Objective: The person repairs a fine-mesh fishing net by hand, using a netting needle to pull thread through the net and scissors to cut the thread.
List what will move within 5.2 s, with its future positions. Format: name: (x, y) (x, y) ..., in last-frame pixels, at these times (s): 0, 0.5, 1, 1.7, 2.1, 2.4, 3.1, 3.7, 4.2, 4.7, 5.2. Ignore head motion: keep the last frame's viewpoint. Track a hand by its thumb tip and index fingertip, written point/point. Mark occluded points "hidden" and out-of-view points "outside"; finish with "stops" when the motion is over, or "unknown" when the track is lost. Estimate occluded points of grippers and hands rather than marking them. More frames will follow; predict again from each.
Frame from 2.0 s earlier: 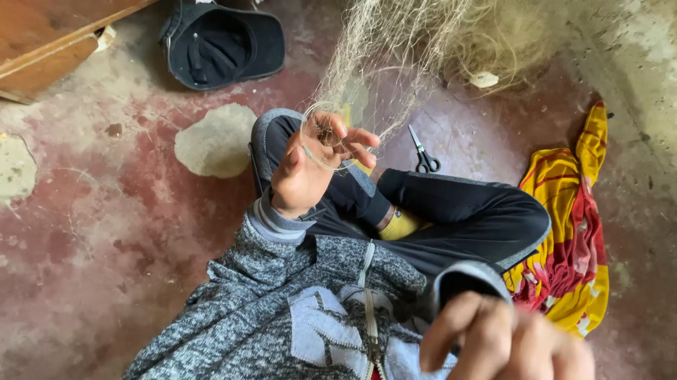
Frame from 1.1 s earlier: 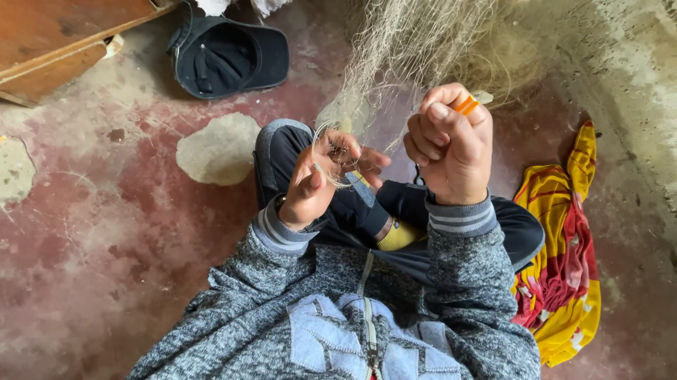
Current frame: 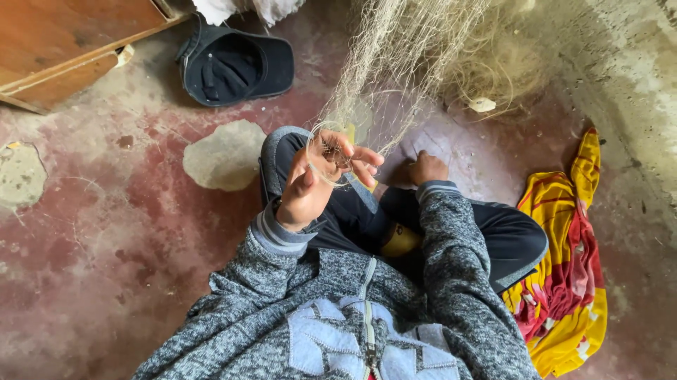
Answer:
pale fine-mesh fishing net: (391, 58) (390, 51) (394, 51) (390, 54) (388, 53) (387, 52) (388, 51) (391, 50) (389, 50) (402, 49) (430, 47)
black-handled scissors: (397, 180) (370, 195) (371, 225) (418, 202) (405, 188) (406, 188) (402, 181) (399, 177) (439, 166) (403, 160) (399, 157)
orange netting needle: hidden hidden (388, 239) (451, 236) (439, 225) (442, 227) (437, 220) (432, 218) (456, 191) (463, 180) (473, 165)
left hand: (308, 177)/(347, 150) (322, 153)/(341, 140) (315, 143)/(339, 139) (339, 173)/(351, 154) (343, 174)/(354, 152) (343, 177)/(354, 153) (342, 181)/(356, 156) (345, 184)/(357, 158) (334, 177)/(347, 152) (307, 150)/(343, 146) (357, 123)/(361, 136)
right hand: (411, 165)/(420, 164) (361, 203)/(360, 205) (372, 249)/(353, 225) (424, 245)/(400, 216) (415, 229)/(385, 206) (415, 231)/(387, 207) (410, 222)/(387, 200) (404, 217)/(382, 194) (433, 181)/(433, 163) (407, 158)/(407, 151) (475, 146)/(453, 136)

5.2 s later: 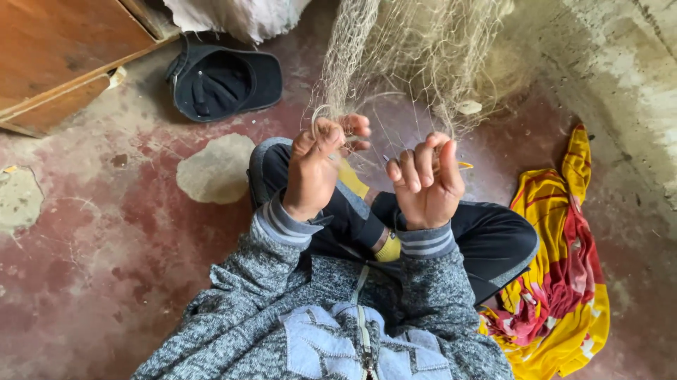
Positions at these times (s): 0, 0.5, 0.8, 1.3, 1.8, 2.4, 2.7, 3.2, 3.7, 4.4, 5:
pale fine-mesh fishing net: (400, 53) (408, 59) (410, 59) (419, 60) (406, 53) (421, 49) (424, 33) (393, 32) (368, 21) (374, 23) (407, 28)
orange netting needle: (453, 166) (414, 195) (417, 196) (421, 197) (414, 198) (426, 195) (433, 193) (399, 203) (394, 199) (403, 198) (427, 186)
left hand: (334, 131)/(339, 144) (380, 138)/(387, 124) (386, 132)/(391, 122) (384, 136)/(387, 141) (365, 124)/(370, 144) (367, 139)/(379, 143) (346, 129)/(372, 133) (375, 141)/(366, 95) (316, 112)/(327, 117) (291, 120)/(320, 121) (319, 119)/(350, 121)
right hand: (454, 147)/(431, 138) (417, 175)/(403, 172) (421, 172)/(407, 168) (430, 172)/(414, 168) (423, 176)/(406, 174) (437, 170)/(417, 164) (444, 171)/(428, 161) (408, 180)/(386, 174) (404, 176)/(383, 170) (411, 174)/(392, 189) (440, 163)/(419, 175)

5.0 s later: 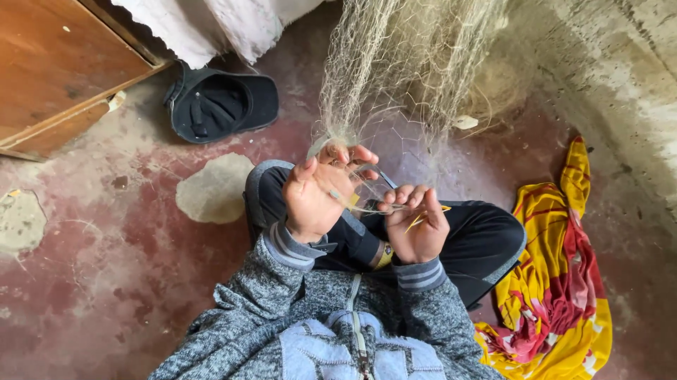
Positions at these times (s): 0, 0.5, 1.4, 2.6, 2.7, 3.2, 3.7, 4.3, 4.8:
pale fine-mesh fishing net: (398, 68) (398, 65) (394, 67) (404, 57) (400, 67) (402, 61) (393, 65) (397, 65) (434, 81)
orange netting needle: (422, 216) (441, 213) hidden hidden hidden hidden hidden hidden hidden
left hand: (312, 159)/(343, 161) (344, 152)/(352, 160) (335, 151)/(339, 159) (329, 156)/(336, 161) (330, 156)/(337, 162) (331, 157)/(338, 163) (332, 161)/(337, 166) (330, 162)/(339, 165) (385, 148)/(399, 143)
right hand: (434, 193)/(414, 206) (452, 190)/(432, 172) (535, 364)/(492, 365) outside/(518, 367) outside/(517, 375) outside/(512, 372) outside outside outside

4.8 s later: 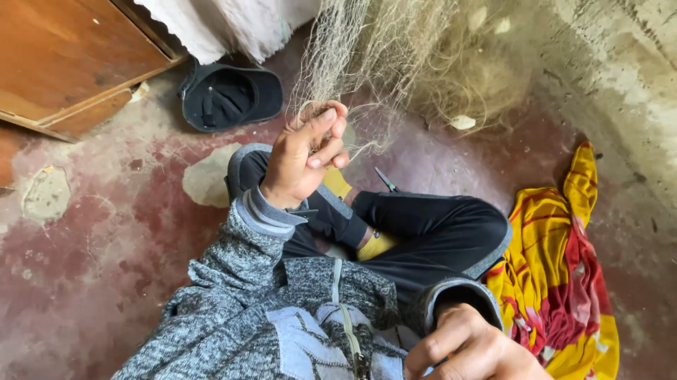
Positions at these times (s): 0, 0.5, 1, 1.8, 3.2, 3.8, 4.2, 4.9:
pale fine-mesh fishing net: (372, 53) (375, 63) (336, 31) (324, 21) (274, 30) (292, 38) (300, 43) (315, 43)
orange netting needle: hidden hidden (378, 114) (383, 145) (307, 21) (444, 59) (498, 97) (432, 106)
left hand: (330, 116)/(343, 113) (342, 106)/(351, 105) (295, 94)/(303, 96) (285, 100)/(291, 99) (290, 106)/(301, 101) (266, 90)/(271, 98) (272, 94)/(275, 101) (279, 97)/(282, 101)
right hand: outside outside (354, 96)/(349, 69) (367, 120)/(359, 112) outside (454, 23)/(433, 32) (515, 99)/(497, 74) (426, 115)/(440, 100)

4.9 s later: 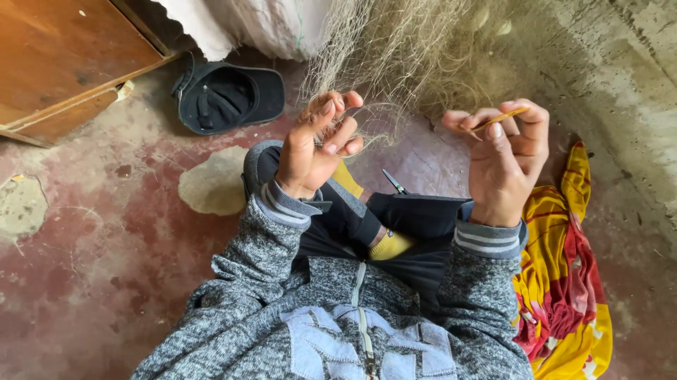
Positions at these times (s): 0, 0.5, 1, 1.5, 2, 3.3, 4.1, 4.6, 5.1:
pale fine-mesh fishing net: (379, 51) (369, 52) (370, 53) (377, 56) (382, 55) (366, 45) (369, 47) stops
orange netting needle: (499, 118) (517, 119) (572, 121) (551, 118) (528, 120) (465, 128) (430, 107) (593, 111) (623, 137)
left hand: (334, 107)/(336, 111) (331, 106)/(335, 112) (329, 107)/(332, 112) (333, 113)/(335, 116) (334, 112)/(341, 116) (320, 105)/(329, 107) (332, 108)/(339, 113) stops
right hand: (493, 127)/(507, 113) (492, 132)/(502, 112) (546, 131)/(548, 117) (539, 139)/(537, 123) (520, 133)/(527, 112) (466, 133)/(453, 126) (422, 112)/(423, 100) (573, 118)/(574, 115) (636, 132)/(635, 128)

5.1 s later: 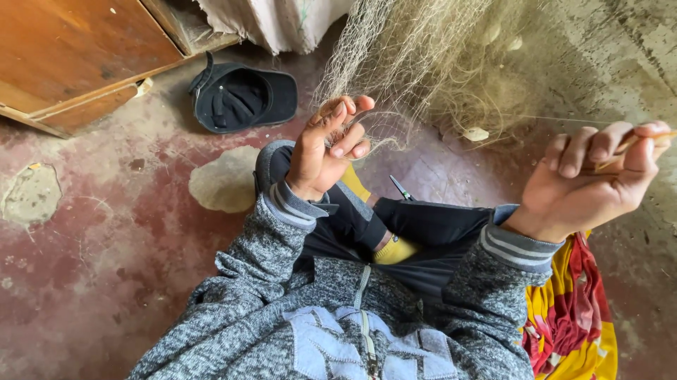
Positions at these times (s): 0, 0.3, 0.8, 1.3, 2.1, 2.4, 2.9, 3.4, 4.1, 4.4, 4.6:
pale fine-mesh fishing net: (387, 55) (388, 55) (392, 54) (393, 45) (393, 49) (397, 53) (398, 55) (409, 55) (398, 52) stops
orange netting needle: (629, 147) (634, 150) (467, 129) (410, 99) (352, 199) (395, 155) (431, 182) (389, 176) (423, 143) (428, 191) (452, 240)
left hand: (345, 109)/(348, 117) (345, 110)/(348, 117) (349, 109)/(354, 116) (350, 112)/(357, 119) (364, 115)/(370, 119) (366, 116)/(374, 118) (370, 121)/(375, 126) (379, 122)/(384, 122) (367, 120)/(373, 124) (362, 118)/(368, 119) (368, 118)/(372, 119)
right hand: (643, 142)/(641, 138) (653, 147)/(643, 145) (476, 134)/(465, 123) (409, 98)/(402, 89) (369, 193)/(349, 191) (399, 152)/(406, 130) (431, 181)/(443, 149) (395, 166)/(402, 151) (425, 149)/(421, 131) (416, 205)/(420, 197) (439, 233)/(437, 230)

